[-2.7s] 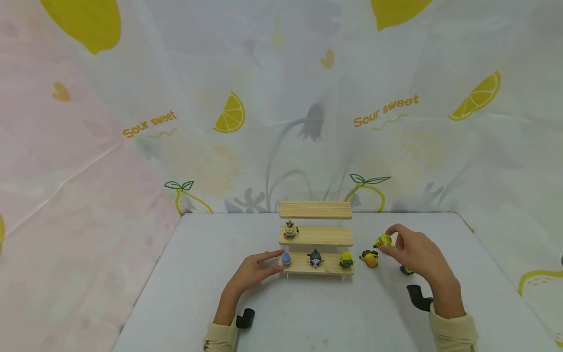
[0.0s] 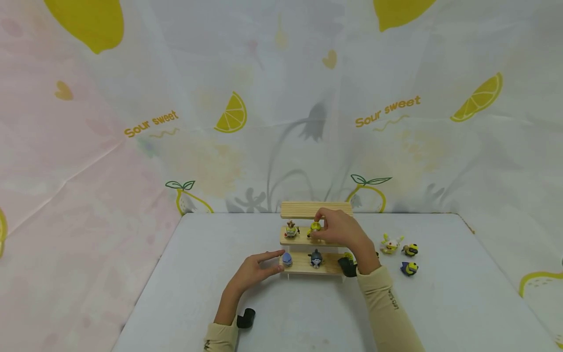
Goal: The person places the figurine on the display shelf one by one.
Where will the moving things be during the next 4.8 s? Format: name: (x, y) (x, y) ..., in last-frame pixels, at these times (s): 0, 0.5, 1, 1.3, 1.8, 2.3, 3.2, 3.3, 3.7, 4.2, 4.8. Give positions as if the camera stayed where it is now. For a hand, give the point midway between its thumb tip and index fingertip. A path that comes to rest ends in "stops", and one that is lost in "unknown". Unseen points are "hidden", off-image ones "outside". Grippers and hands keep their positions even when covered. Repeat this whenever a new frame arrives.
yellow figurine with purple cape: (409, 268) (409, 268) (409, 268) (409, 268) (409, 268) (409, 268) (409, 268) (409, 268) (409, 267) (409, 266) (404, 252)
right hand: (309, 231) (313, 232) (336, 236) (350, 241) (374, 247) (392, 258) (408, 266) (408, 266) (408, 266) (409, 264) (402, 249)

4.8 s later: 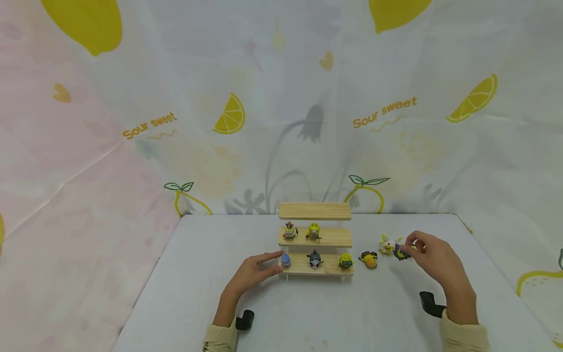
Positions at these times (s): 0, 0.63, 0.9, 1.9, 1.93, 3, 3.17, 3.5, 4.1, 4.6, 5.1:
yellow figurine with purple cape: (402, 252) (374, 231) (362, 230) (340, 232) stops
right hand: (400, 249) (373, 230) (361, 229) (337, 229) (337, 229) (351, 232) (358, 235) (364, 248) (366, 262) (363, 262) (363, 258)

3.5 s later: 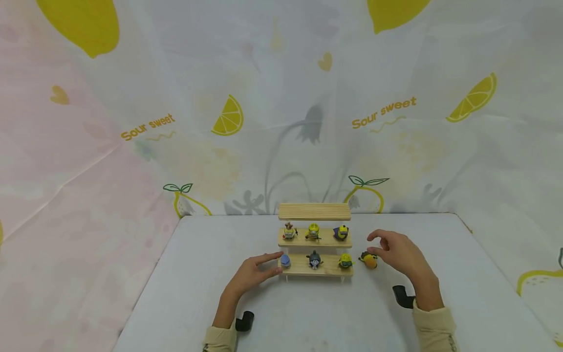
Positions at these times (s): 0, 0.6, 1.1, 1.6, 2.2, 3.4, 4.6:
orange figurine with dark accessories: (369, 260) (369, 260) (368, 258) (367, 254) (372, 248) (338, 213) (291, 206)
right hand: (364, 248) (366, 263) (363, 262) (362, 259) (367, 249) (334, 215) (286, 207)

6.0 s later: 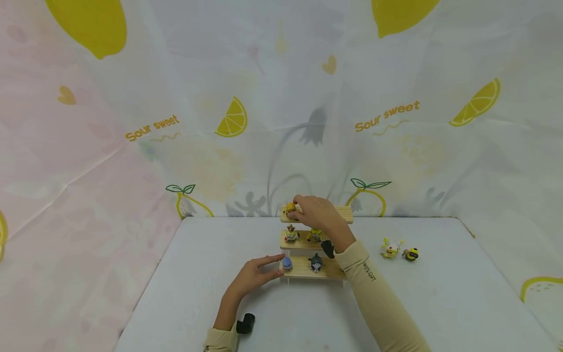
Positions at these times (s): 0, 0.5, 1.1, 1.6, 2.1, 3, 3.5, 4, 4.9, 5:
right hand: (286, 212) (285, 210) (285, 210) (288, 210) (303, 211) (346, 219) (367, 228) (379, 238) (384, 245) (385, 245)

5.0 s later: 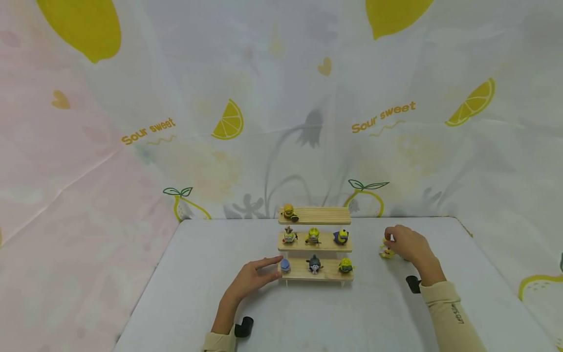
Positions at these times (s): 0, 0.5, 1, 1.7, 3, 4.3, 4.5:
white and yellow long-eared figurine: (387, 250) (388, 243) (383, 228) (362, 211) (317, 210) (311, 211) (312, 211)
right hand: (383, 246) (384, 239) (379, 225) (357, 207) (312, 205) (302, 206) (302, 205)

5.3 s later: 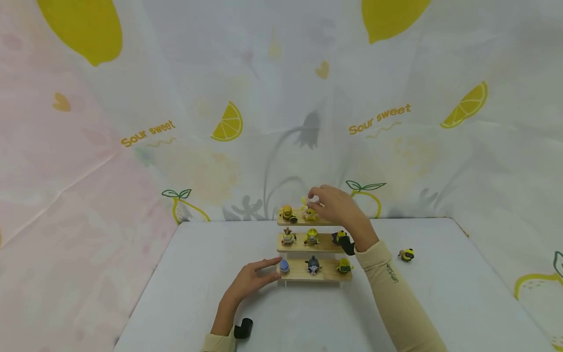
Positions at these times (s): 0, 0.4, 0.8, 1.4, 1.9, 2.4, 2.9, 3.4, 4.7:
yellow and black figurine: (406, 255) (406, 255) (406, 255) (406, 255) (406, 255) (406, 255) (406, 253) (407, 254) (400, 237)
right hand: (304, 204) (316, 205) (332, 210) (357, 228) (383, 241) (400, 253) (406, 256) (406, 257) (399, 242)

